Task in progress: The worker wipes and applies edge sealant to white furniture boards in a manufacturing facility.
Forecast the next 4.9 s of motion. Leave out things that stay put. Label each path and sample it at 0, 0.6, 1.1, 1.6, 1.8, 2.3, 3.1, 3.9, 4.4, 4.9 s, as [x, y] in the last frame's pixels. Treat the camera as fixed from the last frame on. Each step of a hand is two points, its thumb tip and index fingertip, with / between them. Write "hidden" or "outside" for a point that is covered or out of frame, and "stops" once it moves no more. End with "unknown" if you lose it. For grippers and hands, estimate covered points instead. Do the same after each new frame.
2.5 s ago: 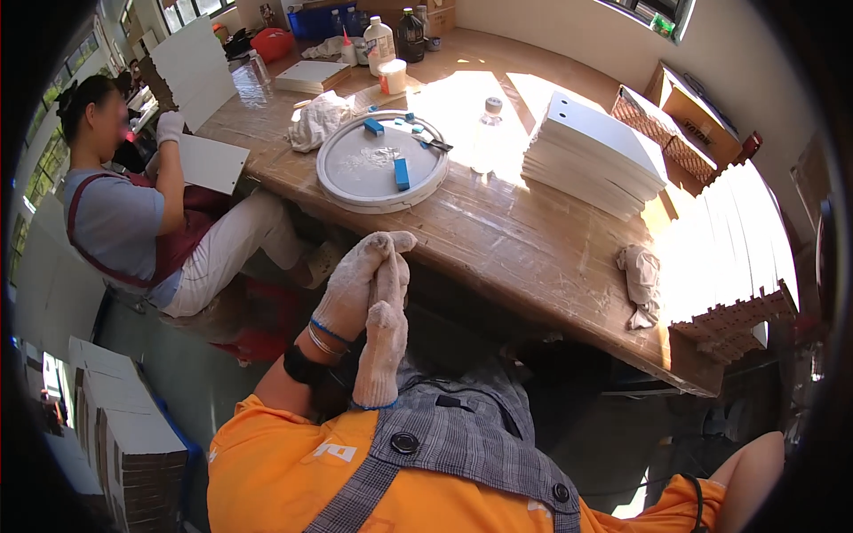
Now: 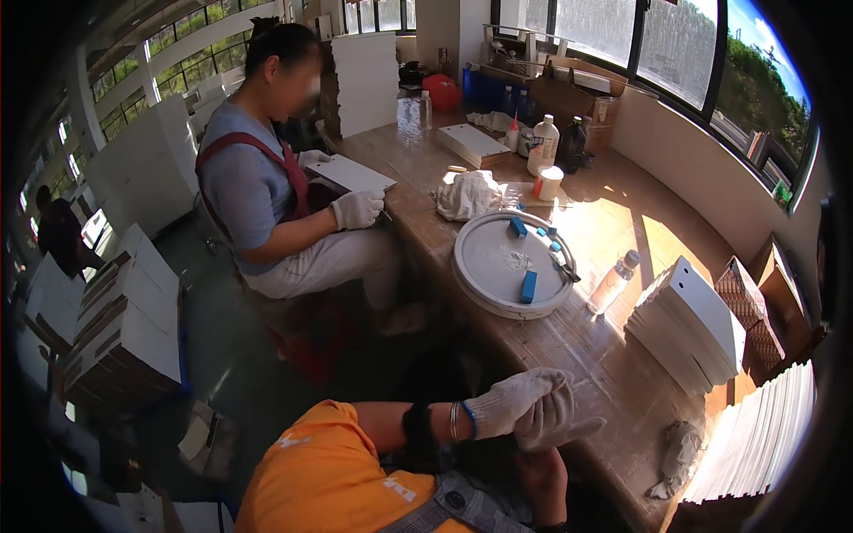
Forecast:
white furniture board with two holes: [706, 309] [706, 309] [706, 309] [706, 309] [706, 309] [704, 314] [564, 419] [583, 408] [573, 417] [588, 414]
white wiping cloth: [678, 456] [678, 456] [678, 456] [678, 456] [678, 456] [678, 456] [678, 456] [566, 431] [692, 450] [544, 405]
left hand: [550, 378]/[564, 380] [585, 440]/[591, 412] [572, 451]/[578, 441] [575, 472]/[576, 460] [581, 471]/[584, 461] [489, 401]/[497, 396] [515, 380]/[528, 392] [512, 386]/[534, 388] [516, 386]/[543, 400] [517, 395]/[542, 403]
right hand: [555, 444]/[541, 430] [604, 440]/[586, 397] [592, 356]/[571, 338] [559, 381]/[573, 340] [594, 357]/[606, 328] [683, 350]/[713, 319] [619, 440]/[654, 403] [495, 419]/[514, 378] [731, 424]/[728, 407] [554, 423]/[569, 385]

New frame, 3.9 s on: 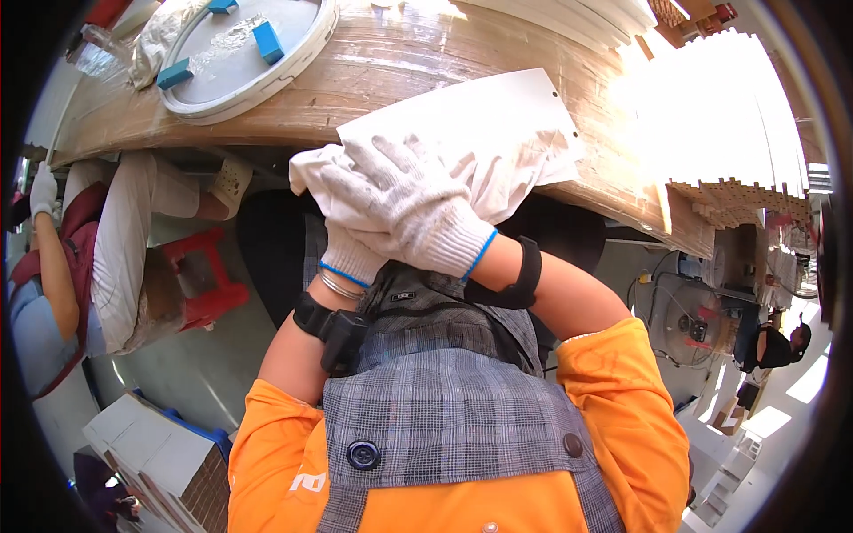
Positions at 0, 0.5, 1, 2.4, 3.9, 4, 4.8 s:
white furniture board with two holes: [467, 127] [440, 151] [455, 135] [542, 138] [472, 156] [488, 150] [472, 165]
white wiping cloth: [467, 180] [667, 130] [399, 162] [596, 81] [422, 189] [403, 217] [655, 193]
left hand: [344, 170]/[380, 144] [350, 165]/[405, 149] [364, 172]/[408, 152] [425, 206]/[425, 163] [327, 188]/[389, 179] [323, 183]/[388, 173] [348, 187]/[374, 178]
right hand: [365, 224]/[335, 160] [714, 96]/[688, 69] [444, 166]/[422, 108] [620, 78]/[624, 60] [410, 192]/[419, 117] [386, 230]/[380, 147] [689, 130]/[712, 105]

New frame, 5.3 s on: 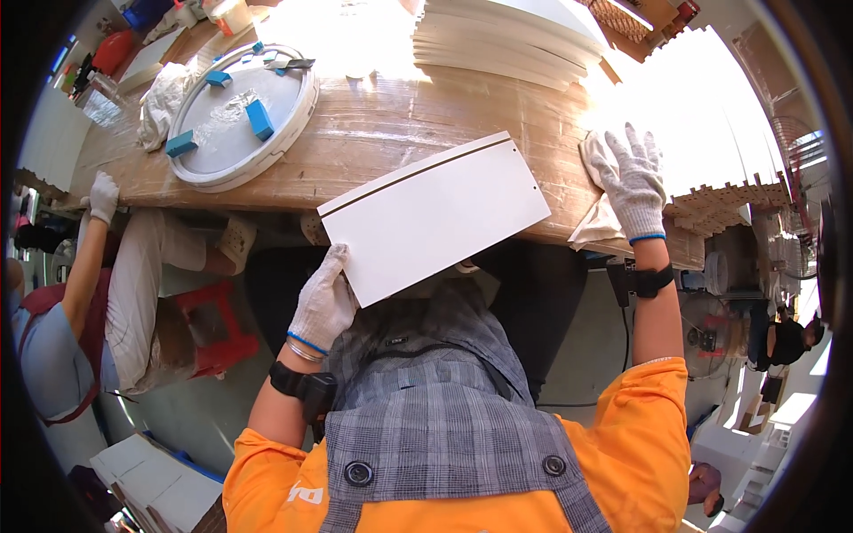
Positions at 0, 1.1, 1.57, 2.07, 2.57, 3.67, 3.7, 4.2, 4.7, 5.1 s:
white furniture board with two holes: [437, 217] [399, 217] [401, 216] [395, 220] [386, 219] stops
blue applicator block: [259, 119] [259, 119] [259, 119] [265, 112] [241, 213] [247, 238] [247, 237] [262, 216] stops
left hand: [339, 246]/[359, 235] [328, 249]/[279, 223] [273, 207]/[252, 195] [273, 126]/[247, 117] [253, 229]/[230, 196] [240, 235]/[234, 212] [242, 233]/[234, 210] [272, 222]/[245, 180] stops
right hand: [599, 159]/[613, 133] [515, 173]/[519, 145] [448, 168]/[453, 130] [446, 173]/[451, 133] [445, 169]/[449, 131] stops

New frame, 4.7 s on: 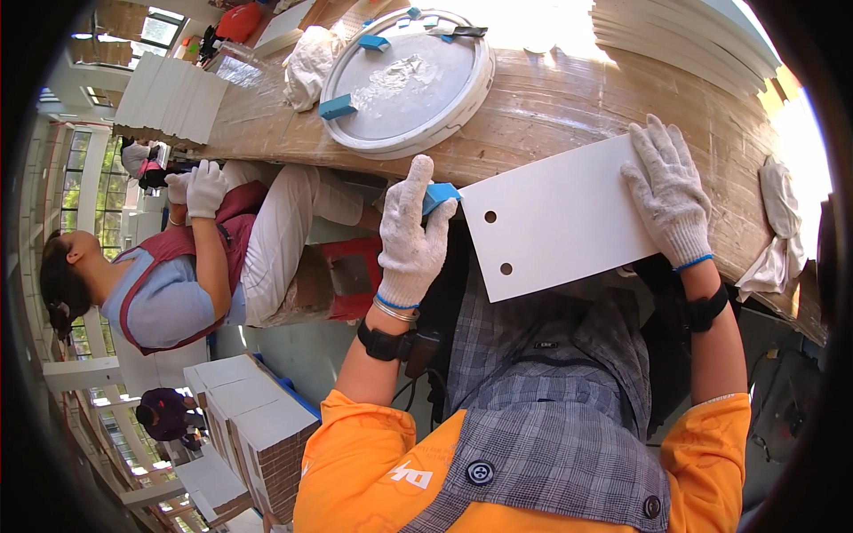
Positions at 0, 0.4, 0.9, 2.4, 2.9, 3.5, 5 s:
white furniture board with two holes: [562, 217] [563, 217] hidden [563, 217] [562, 218] hidden [591, 211]
blue applicator block: [440, 197] [440, 196] [438, 197] [438, 196] [440, 199] [418, 256] [459, 242]
left hand: [451, 205]/[424, 159] [451, 204]/[424, 159] [447, 204]/[420, 159] [447, 202]/[420, 159] [449, 202]/[423, 161] [376, 252]/[421, 227] [441, 257]/[477, 236]

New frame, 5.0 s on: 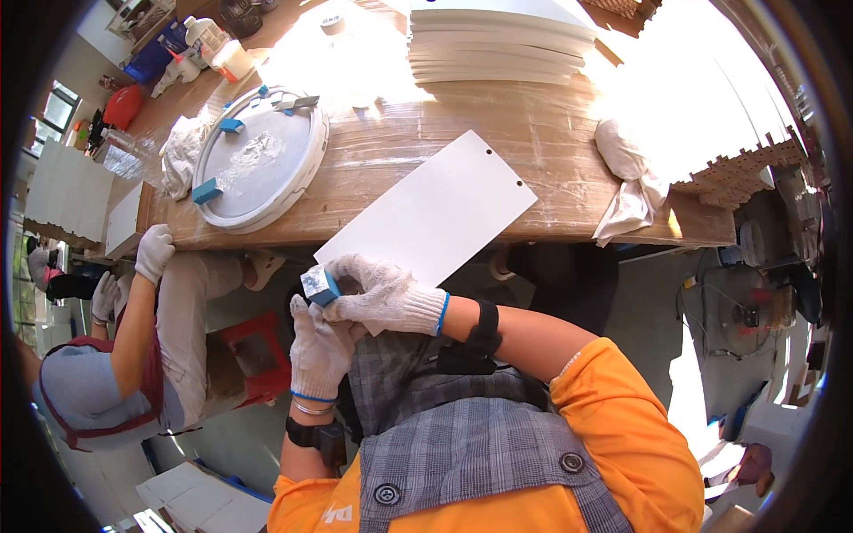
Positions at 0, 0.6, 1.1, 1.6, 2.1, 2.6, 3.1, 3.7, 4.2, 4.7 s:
white furniture board with two holes: [426, 224] [426, 224] [411, 215] [427, 251] [429, 251] [422, 248] [413, 257] [413, 249] [413, 247] [424, 238]
blue applicator block: [320, 285] [612, 165] [622, 183] [609, 185] [582, 183] [575, 167] [291, 172] [284, 151] [274, 166] [274, 166]
left hand: [310, 302]/[337, 278] [321, 314]/[293, 284] [363, 290]/[358, 267] [367, 307]/[336, 280] [374, 310]/[375, 295] [341, 315]/[366, 297] [359, 301]/[386, 286] [366, 292]/[386, 276] [364, 283]/[389, 275] [372, 286]/[385, 268]
right hand: [338, 313]/[333, 286] [610, 177]/[600, 158] [628, 197]/[605, 170] [614, 199]/[594, 171] [607, 190]/[580, 176] [594, 168]/[574, 164] [317, 177]/[317, 139] [302, 147]/[303, 113] [408, 210]/[395, 212] [454, 339]/[438, 320]

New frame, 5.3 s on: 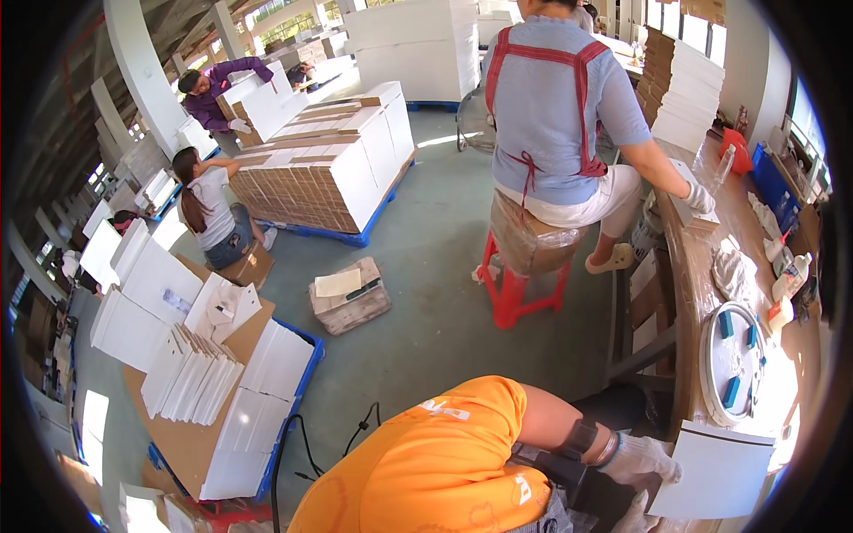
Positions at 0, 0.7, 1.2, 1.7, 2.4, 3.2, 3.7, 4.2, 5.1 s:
left hand: [673, 475]/[681, 474] [677, 474]/[679, 479] [677, 477]/[676, 484] [677, 481]/[673, 489] [653, 498]/[656, 496] outside [623, 527]/[625, 526] unknown
right hand: [636, 476]/[642, 465] [657, 489]/[668, 478] [652, 491]/[668, 480] [654, 497]/[658, 491] [639, 528]/[652, 522] unknown

